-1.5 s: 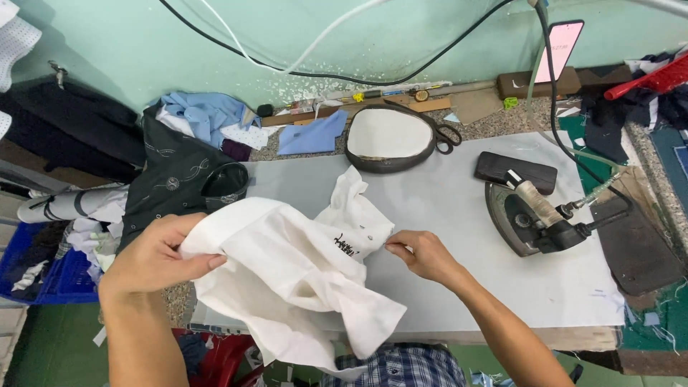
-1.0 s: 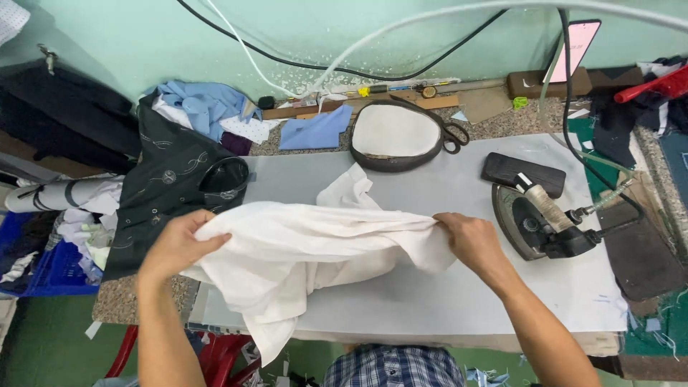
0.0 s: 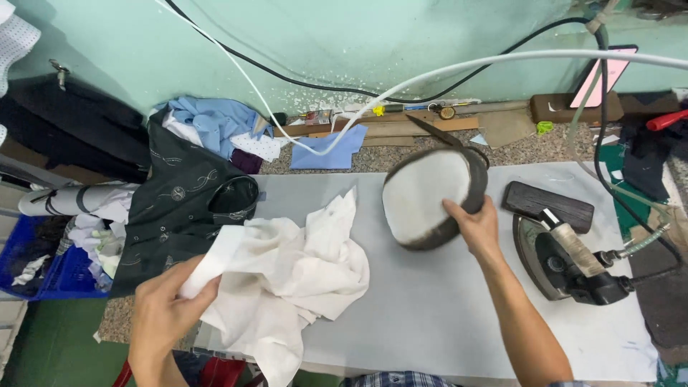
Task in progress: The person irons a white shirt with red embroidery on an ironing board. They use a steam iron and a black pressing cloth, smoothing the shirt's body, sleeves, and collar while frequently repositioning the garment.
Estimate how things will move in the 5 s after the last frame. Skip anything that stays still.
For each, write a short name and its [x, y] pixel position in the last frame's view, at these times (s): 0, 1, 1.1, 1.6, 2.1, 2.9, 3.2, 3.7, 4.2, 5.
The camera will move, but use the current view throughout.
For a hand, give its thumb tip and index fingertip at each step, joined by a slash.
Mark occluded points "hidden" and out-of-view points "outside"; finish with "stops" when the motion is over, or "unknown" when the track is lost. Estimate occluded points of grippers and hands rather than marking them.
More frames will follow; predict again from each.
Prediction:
white embroidered shirt: [288, 274] [237, 206] [276, 193] [316, 257] [305, 260] [305, 253] stops
oval white-topped pressing pad: [432, 198] [441, 302] stops
steam iron: [564, 261] [564, 261] [564, 261] [564, 261] [564, 261] [559, 260] [562, 261] [458, 288] [457, 287] [462, 290]
black rectangular pressing block: [548, 205] [548, 205] [548, 205] [548, 205] [548, 205] [548, 205] [548, 205] [548, 205] [548, 205] [503, 195]
left hand: [211, 280]/[204, 257] [95, 228]/[68, 219] [138, 268]/[115, 263] [257, 317]/[268, 309] [332, 341]/[333, 309] [487, 349]/[468, 307] outside/[487, 362] [424, 314]/[414, 269] [450, 171]/[457, 163] [481, 209]/[485, 186]
right hand: [450, 200]/[469, 198] [458, 178]/[432, 163] [488, 206]/[466, 194] [468, 320]/[452, 308] [451, 335]/[448, 309] [584, 284]/[582, 252] [541, 244]/[556, 234] [442, 271]/[464, 276] [444, 269]/[460, 282] [442, 270]/[455, 285]

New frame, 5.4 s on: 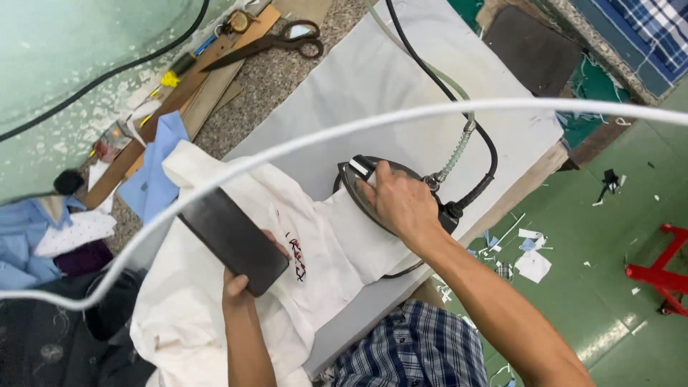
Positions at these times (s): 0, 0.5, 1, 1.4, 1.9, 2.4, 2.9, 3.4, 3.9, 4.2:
steam iron: [389, 197] [393, 196] [422, 243] [379, 214] [357, 185] [366, 163] [438, 102] [438, 104] [438, 108] [454, 162]
black rectangular pressing block: [233, 240] [325, 340] [342, 363] [419, 274] [415, 241] [415, 241] [386, 214] [417, 224] [357, 188] [281, 138]
left hand: [255, 263]/[256, 221] [329, 356]/[338, 317] [342, 382]/[353, 340] [441, 276]/[403, 275] [436, 240]/[406, 234] [435, 237]/[408, 234] [406, 210]/[378, 205] [433, 220]/[406, 214] [375, 191]/[350, 178] [300, 154]/[283, 132]
right hand: [360, 186]/[384, 183] [362, 179]/[385, 176] [398, 266]/[413, 240] [368, 249]/[369, 219] [342, 216]/[342, 185] [345, 186]/[350, 157] [416, 115]/[423, 91] [466, 105]/[445, 92] [415, 113]/[415, 91] [432, 165]/[439, 135]

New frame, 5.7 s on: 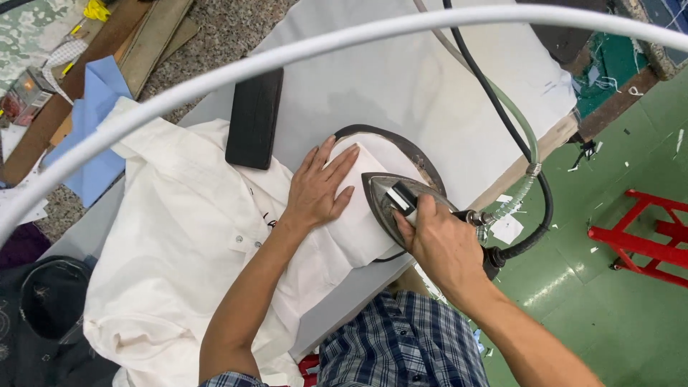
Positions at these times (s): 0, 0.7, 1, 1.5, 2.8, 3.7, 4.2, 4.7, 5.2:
steam iron: [417, 217] [429, 219] [441, 241] [401, 184] [430, 211] [516, 179] [516, 97] [425, 169] [425, 193]
black rectangular pressing block: [255, 116] [255, 116] [255, 116] [255, 116] [255, 116] [255, 110] [304, 125] [433, 248] [443, 243]
left hand: [354, 186]/[360, 152] [362, 148]/[342, 128] [363, 148]/[343, 131] [326, 129]/[342, 130] [363, 153]/[344, 130] [305, 107]/[257, 81] [343, 131]/[309, 110] [452, 234]/[431, 229] [459, 228]/[437, 230]
right hand: [395, 219]/[420, 214] [407, 218]/[428, 217] [424, 238]/[447, 233] [381, 166]/[404, 172] [416, 203]/[437, 206] [500, 172]/[521, 158] [503, 102]/[519, 75] [411, 198]/[410, 162] [422, 230]/[418, 205]

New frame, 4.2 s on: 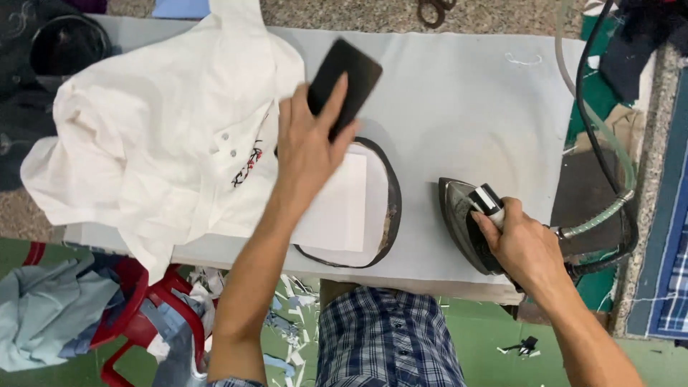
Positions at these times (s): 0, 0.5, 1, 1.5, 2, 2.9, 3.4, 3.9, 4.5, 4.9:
steam iron: [489, 228] [387, 201] [372, 216] [363, 221] [379, 214] [497, 194] [489, 190] [488, 189] [487, 185] [491, 191]
black rectangular pressing block: [333, 95] [337, 269] [348, 275] [346, 276] [349, 275] [354, 223] [345, 131] [345, 102] [402, 62] [402, 62]
left hand: [356, 128]/[346, 89] [360, 276]/[348, 256] [369, 279]/[353, 264] [366, 281]/[351, 265] [366, 279]/[351, 262] [375, 223]/[357, 205] [367, 149]/[348, 127] [368, 109]/[349, 85] [355, 242]/[355, 202] [326, 285]/[332, 262]
right hand: [476, 220]/[503, 215] [353, 214]/[376, 192] [340, 245]/[354, 226] [327, 241]/[345, 223] [344, 236]/[362, 219] [482, 196]/[501, 178] [476, 192]/[498, 179] [472, 186]/[494, 173] [476, 160]/[506, 158] [389, 242]/[414, 227]

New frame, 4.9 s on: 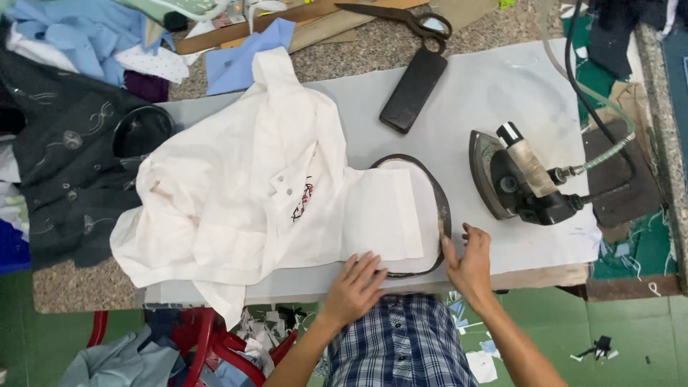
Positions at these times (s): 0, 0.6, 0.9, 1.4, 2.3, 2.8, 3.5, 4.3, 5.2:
white embroidered shirt: [242, 193] [243, 190] [245, 193] [247, 197] [275, 187] [275, 192] [269, 196] stops
steam iron: [520, 181] [520, 181] [520, 181] [520, 181] [520, 181] [521, 173] [406, 231] [446, 230] [530, 191]
black rectangular pressing block: [413, 89] [413, 89] [413, 89] [413, 89] [413, 89] [413, 89] [413, 89] [413, 89] [400, 126]
left hand: [391, 295]/[392, 271] [338, 258]/[327, 240] [378, 273]/[370, 257] [424, 268]/[411, 255] [413, 262]/[396, 231] [334, 267]/[349, 259] [333, 246]/[339, 260] [325, 256]/[337, 267] [402, 163]/[390, 131]
right hand: [442, 242]/[460, 224] [416, 239]/[421, 237] [418, 191]/[424, 179] [398, 173]/[403, 169] [430, 213]/[430, 188] [543, 203]/[545, 169] [386, 257]/[381, 230] [432, 256]/[433, 232] [568, 211]/[556, 178]

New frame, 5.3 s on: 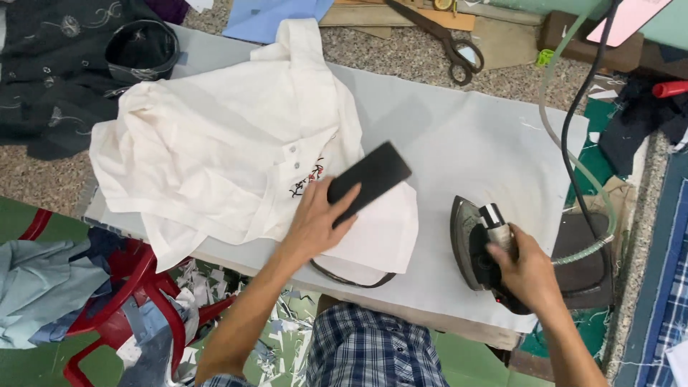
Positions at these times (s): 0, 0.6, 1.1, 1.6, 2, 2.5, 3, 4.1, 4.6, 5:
white embroidered shirt: [239, 145] [239, 145] [239, 145] [239, 145] [239, 145] [239, 145] [239, 145] [236, 159] [199, 147] [232, 158]
oval white-topped pressing pad: [360, 229] [360, 229] [360, 229] [360, 229] [360, 229] [360, 229] [360, 229] [360, 229] [360, 232] [305, 240]
steam iron: [492, 249] [371, 198] [372, 190] [385, 175] [396, 163] [439, 157] [512, 244] [487, 253] stops
black rectangular pressing block: [365, 183] [333, 266] [334, 267] [332, 268] [342, 242] [353, 222] [487, 153] [487, 171] stops
left hand: [359, 214]/[361, 185] [342, 303]/[335, 276] [349, 305]/[338, 278] [343, 305]/[334, 280] [354, 283]/[347, 254] [363, 249]/[354, 229] [475, 182]/[488, 157] [302, 267]/[300, 249] [333, 216]/[321, 206] [245, 264]/[245, 265]
right hand: [499, 254]/[513, 228] [349, 236]/[357, 205] [357, 228]/[368, 204] [368, 214]/[379, 190] [375, 197]/[388, 174] [412, 177]/[424, 158] [502, 238]/[517, 222] [377, 212]/[379, 232] [228, 87]/[235, 106] [399, 220]/[385, 227]

